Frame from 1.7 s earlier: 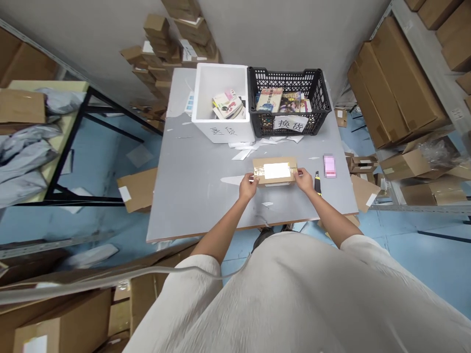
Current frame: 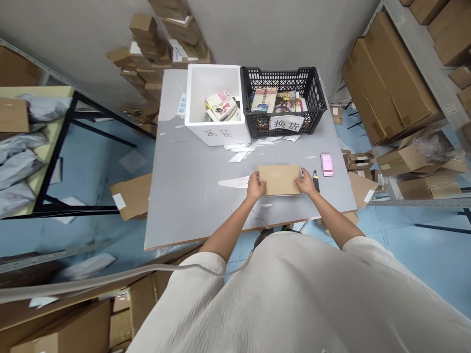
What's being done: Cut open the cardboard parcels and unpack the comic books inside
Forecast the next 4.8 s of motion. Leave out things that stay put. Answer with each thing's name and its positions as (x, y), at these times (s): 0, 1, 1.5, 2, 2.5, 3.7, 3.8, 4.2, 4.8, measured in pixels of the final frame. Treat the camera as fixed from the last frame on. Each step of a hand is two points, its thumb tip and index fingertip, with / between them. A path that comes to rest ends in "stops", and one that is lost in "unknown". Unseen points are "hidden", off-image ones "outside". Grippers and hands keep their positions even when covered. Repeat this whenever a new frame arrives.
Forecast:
small cardboard parcel with white labels: (280, 179) (284, 170) (285, 175) (282, 172) (261, 171) (264, 170) (271, 169) (289, 162) (276, 167)
left hand: (264, 182)/(259, 171) (267, 170)/(259, 161) (269, 183)/(274, 174) (266, 185)/(273, 176) (260, 180)/(262, 169) (260, 180)/(267, 175) (268, 179)/(273, 174) (284, 174)/(290, 170) (271, 171)/(271, 163)
right hand: (295, 178)/(300, 168) (301, 168)/(306, 161) unknown

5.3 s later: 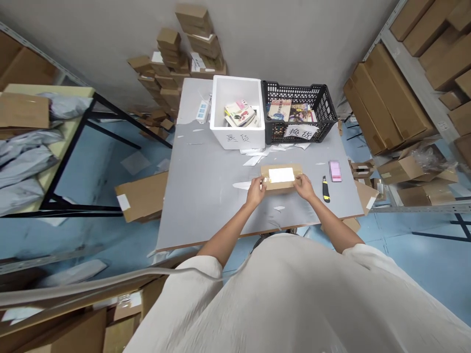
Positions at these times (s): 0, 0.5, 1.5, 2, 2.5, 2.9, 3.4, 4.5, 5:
small cardboard parcel with white labels: (282, 177) (286, 177) (291, 178) stops
black and yellow utility knife: (325, 189) (325, 189) (322, 186) (321, 185) (329, 177) (308, 175) (293, 177) (296, 176) (297, 176)
left hand: (263, 186)/(265, 178) (267, 187)/(271, 179) (287, 190)/(287, 182) (288, 191)/(287, 183) (286, 191)/(289, 184) (286, 195)/(292, 183) (288, 196)/(292, 187) stops
right hand: (295, 183)/(295, 179) (300, 185)/(301, 180) (321, 192)/(322, 191) (319, 192)/(321, 189) (330, 182)/(327, 182) (310, 177)/(306, 175) (293, 178)/(290, 178) (296, 177)/(295, 177) (298, 177)/(297, 178)

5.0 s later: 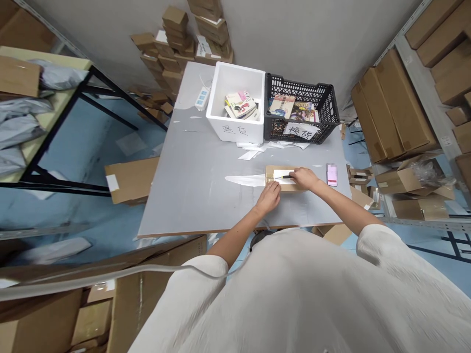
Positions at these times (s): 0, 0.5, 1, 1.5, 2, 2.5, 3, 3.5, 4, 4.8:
black and yellow utility knife: (291, 177) (301, 178) (320, 178) (324, 179) (321, 181) (313, 177) (312, 179) (319, 185) (315, 185) (316, 190)
left hand: (277, 195)/(283, 188) (278, 192)/(283, 187) (280, 191)/(282, 185) (286, 189)/(289, 182) (290, 189)/(293, 181) stops
right hand: (292, 178)/(291, 178) (302, 179)/(301, 179) (321, 180)/(320, 180) (328, 182)/(326, 182) (325, 183)/(322, 183) (318, 179)/(315, 179) (313, 181)/(312, 182) (316, 187)/(318, 190) (314, 187)/(316, 190) (313, 191)/(315, 194)

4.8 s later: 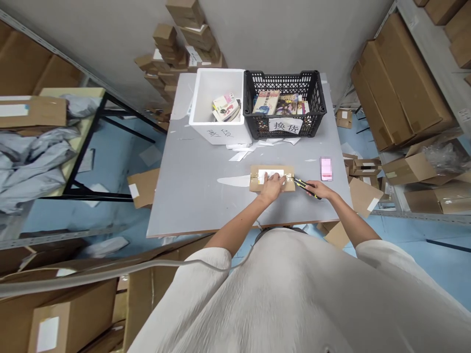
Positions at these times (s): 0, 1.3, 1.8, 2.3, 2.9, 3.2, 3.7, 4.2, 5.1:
small cardboard parcel with white labels: (272, 177) (272, 177) (273, 177) (272, 177) (274, 179) (280, 178) (292, 176) (290, 174) (287, 179)
black and yellow utility knife: (305, 186) (303, 182) (313, 176) (304, 173) (287, 169) (297, 170) (308, 178) (307, 165) (311, 168)
left hand: (280, 190)/(285, 178) (279, 177)/(283, 165) (279, 177)/(282, 165) (279, 180)/(281, 169) (276, 191)/(276, 183) (277, 190)/(273, 185) (280, 184)/(284, 181) (298, 189)/(287, 172) (279, 198)/(293, 180)
right hand: (301, 188)/(305, 191) (304, 186)/(302, 179) (312, 182)/(310, 174) (305, 177)/(305, 171) (288, 173)/(287, 168) (296, 175)/(297, 170) (305, 182)/(308, 181) (304, 167)/(308, 166) (307, 171)/(311, 171)

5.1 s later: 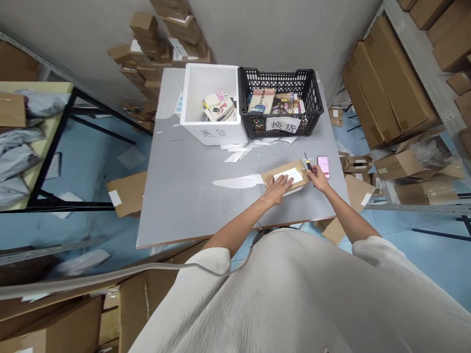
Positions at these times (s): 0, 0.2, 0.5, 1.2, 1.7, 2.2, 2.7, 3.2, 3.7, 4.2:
small cardboard parcel with white labels: (286, 178) (278, 182) (265, 182) stops
black and yellow utility knife: (310, 167) (303, 173) (293, 182) (298, 181) (293, 179) (297, 182) (297, 184) (298, 185) (298, 185) (305, 186)
left hand: (280, 198)/(293, 179) (274, 196)/(285, 179) (276, 195)/(280, 181) (275, 196)/(278, 183) (275, 196)/(279, 183) (274, 197)/(279, 184) (274, 197)/(278, 184) (275, 198)/(279, 186) (275, 197)/(279, 184) (276, 192)/(279, 176)

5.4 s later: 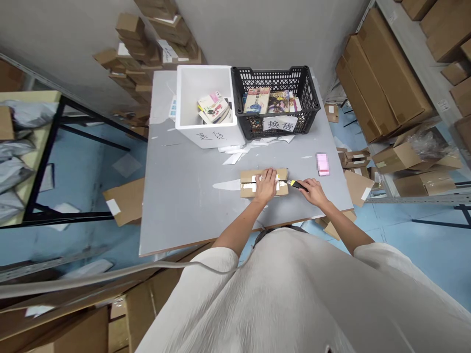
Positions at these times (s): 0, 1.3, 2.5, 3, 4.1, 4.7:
small cardboard parcel with white labels: (264, 182) (268, 180) (272, 169) (273, 172) stops
black and yellow utility knife: (297, 184) (292, 167) (294, 172) (302, 162) (299, 160) (275, 173)
left hand: (276, 182)/(278, 168) (261, 186)/(248, 172) (259, 188)/(255, 177) (254, 177)/(251, 171) (259, 181)/(258, 172) (262, 182)/(257, 174)
right hand: (300, 188)/(296, 182) (291, 171)/(291, 169) (292, 171)/(295, 174) (300, 163)/(301, 164) (297, 163)/(297, 163) (272, 174)/(273, 176)

